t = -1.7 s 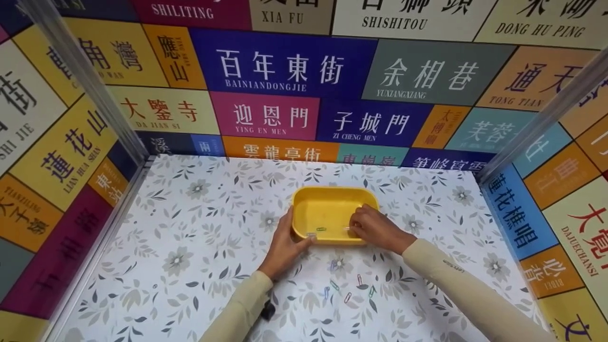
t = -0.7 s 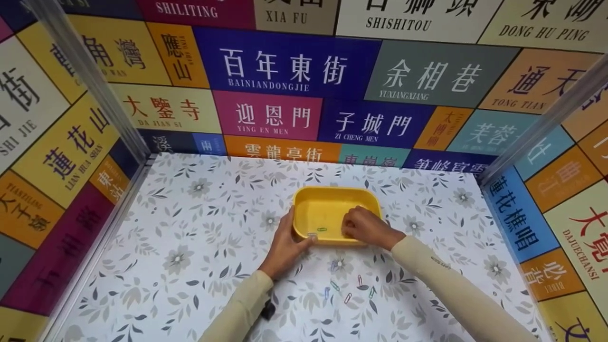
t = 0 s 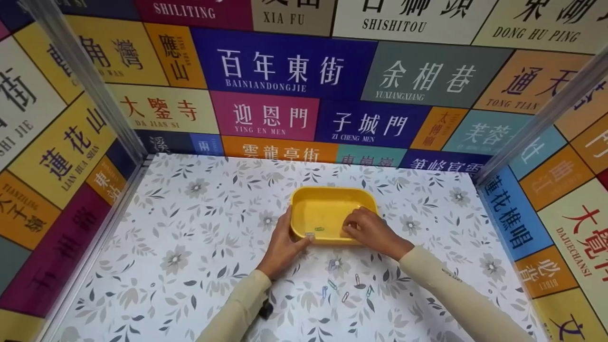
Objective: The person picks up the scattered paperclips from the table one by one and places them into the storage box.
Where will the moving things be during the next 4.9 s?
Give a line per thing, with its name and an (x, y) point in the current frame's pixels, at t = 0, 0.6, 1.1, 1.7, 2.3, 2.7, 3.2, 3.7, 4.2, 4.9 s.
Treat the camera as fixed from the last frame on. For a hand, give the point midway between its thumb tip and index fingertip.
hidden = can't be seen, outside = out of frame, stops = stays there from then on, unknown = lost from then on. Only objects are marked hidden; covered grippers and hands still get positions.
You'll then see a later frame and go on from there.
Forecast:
red paperclip: (345, 296) (345, 296) (345, 296) (345, 296) (345, 296) (344, 297) (344, 298) (344, 293) (350, 288) (349, 284)
right hand: (348, 224) (352, 231) (352, 246) (350, 271) (351, 289) (351, 292) (352, 292) (355, 287) (361, 283) (361, 279)

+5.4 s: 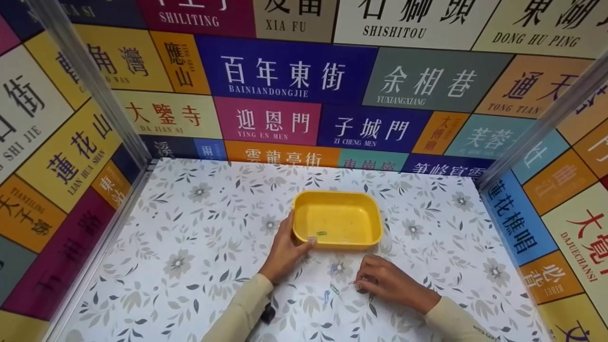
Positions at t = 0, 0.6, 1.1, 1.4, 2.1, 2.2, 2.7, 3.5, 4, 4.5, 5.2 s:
red paperclip: (352, 283) (355, 276) (353, 269) (353, 264) (352, 252) (352, 250) (350, 240) (346, 235) (342, 233) stops
right hand: (362, 280) (366, 271) (364, 264) (363, 261) (363, 249) (363, 247) (360, 237) (355, 229) (352, 228) stops

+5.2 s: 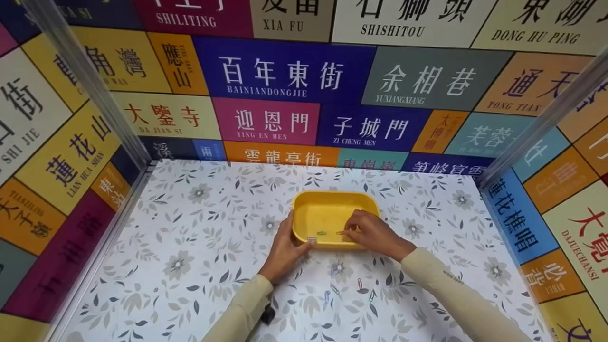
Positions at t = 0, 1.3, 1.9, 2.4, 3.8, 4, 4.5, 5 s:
right hand: (349, 229) (348, 258) (344, 276) (342, 282) (342, 287) (342, 287) (345, 286) (349, 282)

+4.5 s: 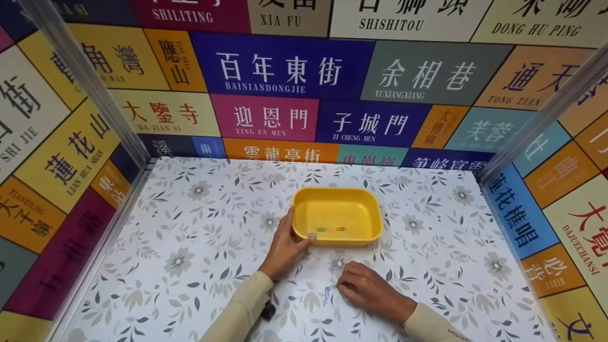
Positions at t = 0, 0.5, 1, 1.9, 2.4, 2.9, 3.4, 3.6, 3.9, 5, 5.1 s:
green paperclip: (333, 287) (338, 280) (344, 270) (348, 250) (349, 236) (347, 232) (345, 228) (344, 226) (343, 224) (339, 219) (339, 220)
right hand: (345, 282) (349, 278) (353, 268) (359, 249) (359, 234) (357, 230) (355, 225) (354, 224) (352, 221) (348, 215) (347, 215)

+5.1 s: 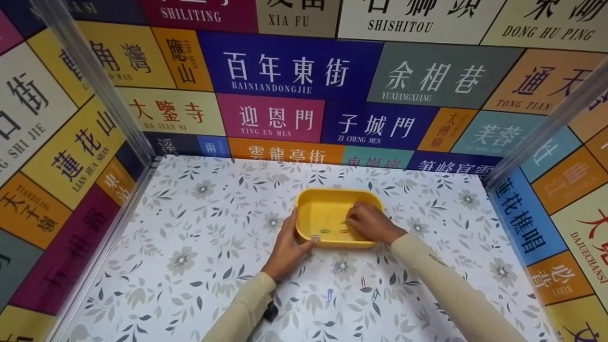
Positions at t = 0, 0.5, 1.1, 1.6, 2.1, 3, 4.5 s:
white paperclip: hidden hidden hidden hidden hidden (336, 292) (342, 276)
right hand: (351, 217) (349, 218) (350, 231) (351, 253) (349, 272) (345, 284) (352, 271)

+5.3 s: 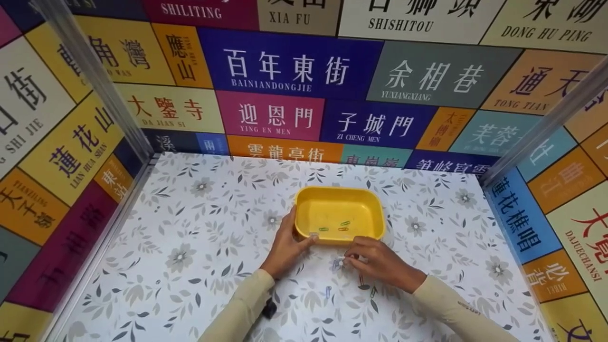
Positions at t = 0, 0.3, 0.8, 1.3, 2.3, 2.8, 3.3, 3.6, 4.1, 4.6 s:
white paperclip: (341, 258) (342, 249) (343, 237) (344, 223) (333, 221) stops
right hand: (352, 255) (352, 248) (353, 235) (353, 221) (340, 217) (338, 217) (337, 217) (339, 216) (343, 220) (343, 233)

